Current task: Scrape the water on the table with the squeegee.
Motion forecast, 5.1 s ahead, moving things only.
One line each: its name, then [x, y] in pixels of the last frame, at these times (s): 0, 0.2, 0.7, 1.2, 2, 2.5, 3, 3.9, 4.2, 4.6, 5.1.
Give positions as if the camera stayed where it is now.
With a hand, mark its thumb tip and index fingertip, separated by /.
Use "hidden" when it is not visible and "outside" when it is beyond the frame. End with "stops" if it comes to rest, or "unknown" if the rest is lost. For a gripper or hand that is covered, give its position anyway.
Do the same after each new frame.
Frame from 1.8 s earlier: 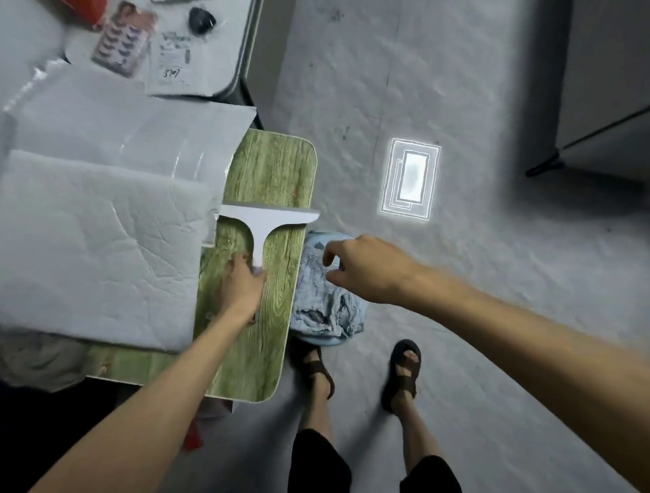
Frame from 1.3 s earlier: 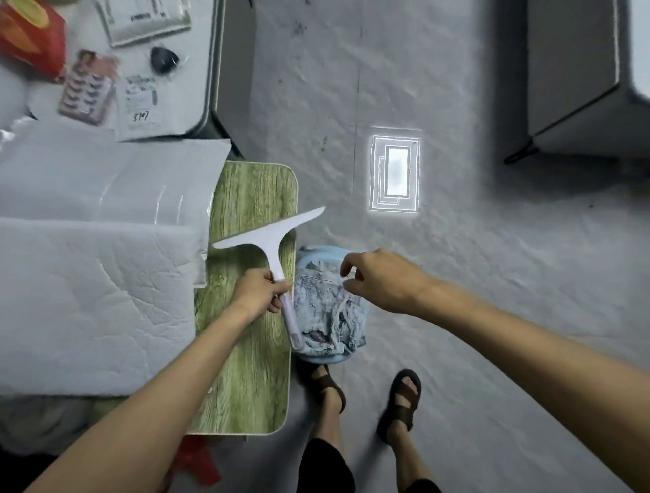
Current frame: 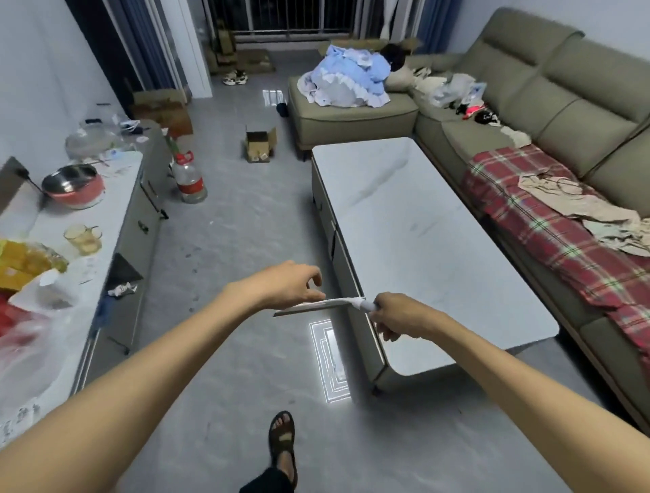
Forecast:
white squeegee: [348, 302] [345, 229] [357, 159] [358, 111] [391, 110] [408, 118] [399, 129] [403, 136] [405, 135] [406, 130] [388, 136]
left hand: [324, 296]/[318, 287] [326, 217]/[322, 213] [337, 134]/[336, 136] [340, 96]/[341, 101] [361, 106]/[362, 109] [366, 140]/[368, 141] [367, 142]/[369, 144] [367, 143]/[368, 145] [366, 143]/[367, 145] [364, 144]/[367, 145] [361, 137]/[363, 134]
right hand: [370, 310]/[373, 326] [361, 236]/[373, 255] [365, 158]/[369, 170] [363, 116]/[362, 125] [389, 119]/[388, 120] [408, 126]/[407, 127] [396, 137]/[400, 136] [400, 143]/[404, 145] [403, 140]/[406, 143] [402, 138]/[405, 140] [389, 141]/[392, 143]

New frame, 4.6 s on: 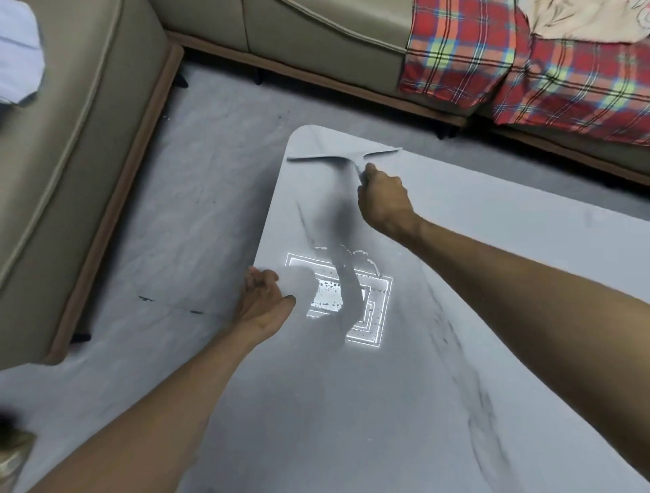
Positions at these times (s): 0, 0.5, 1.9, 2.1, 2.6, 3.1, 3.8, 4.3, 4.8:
white squeegee: [356, 160] [388, 266] [256, 356] [303, 349] [326, 380] [309, 414] outside [360, 474] outside
left hand: [285, 299]/[275, 278] [253, 295]/[238, 279] [223, 339]/[219, 320] [242, 343]/[236, 322] [217, 348]/[215, 338] [239, 403]/[229, 380] [202, 461]/[194, 462] [200, 456]/[197, 465] [200, 464]/[197, 465]
right hand: [369, 190]/[368, 181] [420, 283]/[414, 267] [299, 360]/[276, 345] [355, 354]/[330, 337] [378, 395]/[354, 366] [369, 415]/[342, 396] outside/[260, 480] [405, 489]/[376, 463] [291, 487]/[267, 470]

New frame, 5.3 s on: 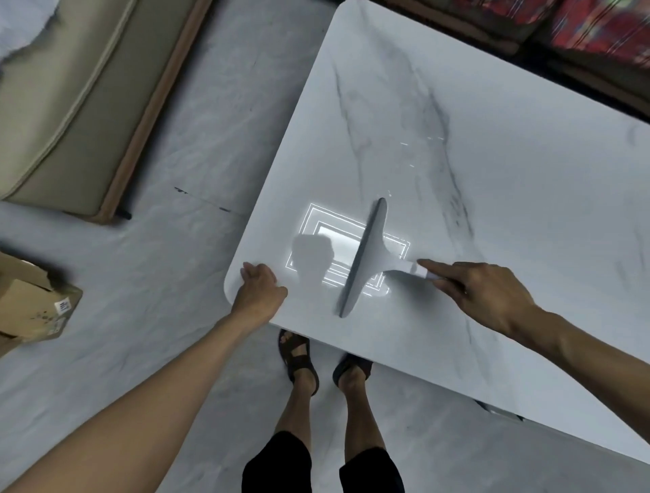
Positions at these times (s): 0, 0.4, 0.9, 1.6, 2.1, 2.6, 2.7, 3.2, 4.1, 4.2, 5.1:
white squeegee: [388, 262] [324, 316] [426, 305] [461, 299] [326, 298] [449, 207] [481, 209] [501, 18] [541, 29] [536, 34] [541, 68]
left hand: [275, 291]/[272, 282] [268, 300]/[270, 284] [287, 292]/[288, 282] [318, 294]/[318, 282] [281, 248]/[274, 235] [335, 215]/[336, 198] [348, 207]/[350, 191] [374, 182]/[370, 167] [379, 175]/[373, 163] [380, 176]/[373, 163] [367, 195]/[372, 183]
right hand: [431, 280]/[411, 261] [373, 317]/[349, 304] [482, 310]/[454, 295] [509, 296]/[482, 286] [368, 284]/[344, 280] [502, 215]/[483, 191] [533, 218]/[513, 196] [508, 44]/[499, 54] [549, 44]/[539, 61] [543, 51]/[534, 66] [539, 90]/[533, 89]

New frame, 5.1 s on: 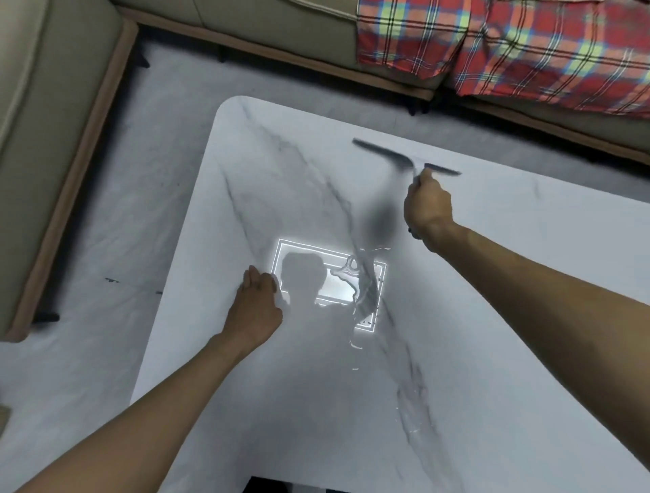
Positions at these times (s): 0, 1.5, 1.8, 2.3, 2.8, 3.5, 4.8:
white squeegee: [417, 164] [489, 275] [523, 169] [514, 278] [410, 214] [495, 337] [416, 401]
left hand: [268, 307]/[272, 293] [336, 303]/[331, 286] [336, 304]/[332, 287] [335, 309]/[334, 297] [319, 320]/[321, 320] [286, 375]/[292, 355] [278, 393]/[274, 363]
right hand: [418, 188]/[417, 180] [525, 295]/[513, 279] [532, 191]/[519, 193] [534, 300]/[529, 289] [429, 248]/[422, 228] [529, 380]/[513, 348] [477, 427]/[446, 392]

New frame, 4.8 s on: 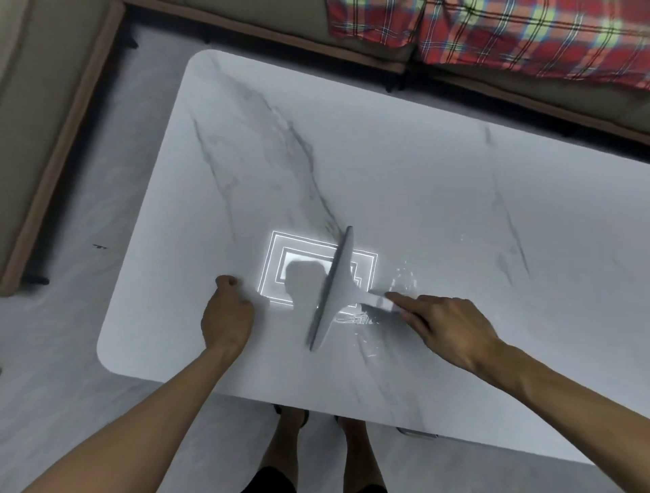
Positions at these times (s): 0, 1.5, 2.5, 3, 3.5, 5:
white squeegee: [355, 295] [336, 339] [425, 386] [234, 380] [420, 344] [198, 344]
left hand: [238, 306]/[235, 282] [244, 350]/[242, 327] [277, 397]/[280, 383] [209, 396]/[201, 385] [292, 393]/[297, 371] [168, 384]/[164, 364]
right hand: [405, 309]/[385, 289] [373, 364]/[359, 339] [470, 409]/[448, 386] [269, 375]/[256, 361] [470, 370]/[455, 348] [236, 341]/[224, 328]

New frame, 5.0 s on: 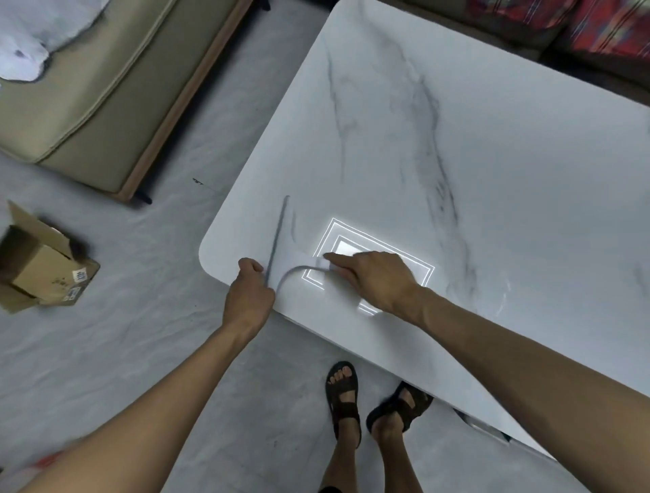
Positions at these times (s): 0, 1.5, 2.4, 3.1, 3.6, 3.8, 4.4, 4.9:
white squeegee: [299, 259] [628, 414] [436, 347] outside [535, 258] [550, 252] outside outside
left hand: [259, 293]/[260, 273] [471, 401]/[464, 377] [389, 344]/[387, 328] [496, 303]/[497, 304] [485, 269]/[475, 261] [495, 263]/[486, 259] [547, 250]/[524, 254] unknown
right hand: [336, 265]/[323, 253] outside [479, 335]/[451, 326] outside [586, 249]/[550, 242] [602, 245]/[567, 240] outside outside

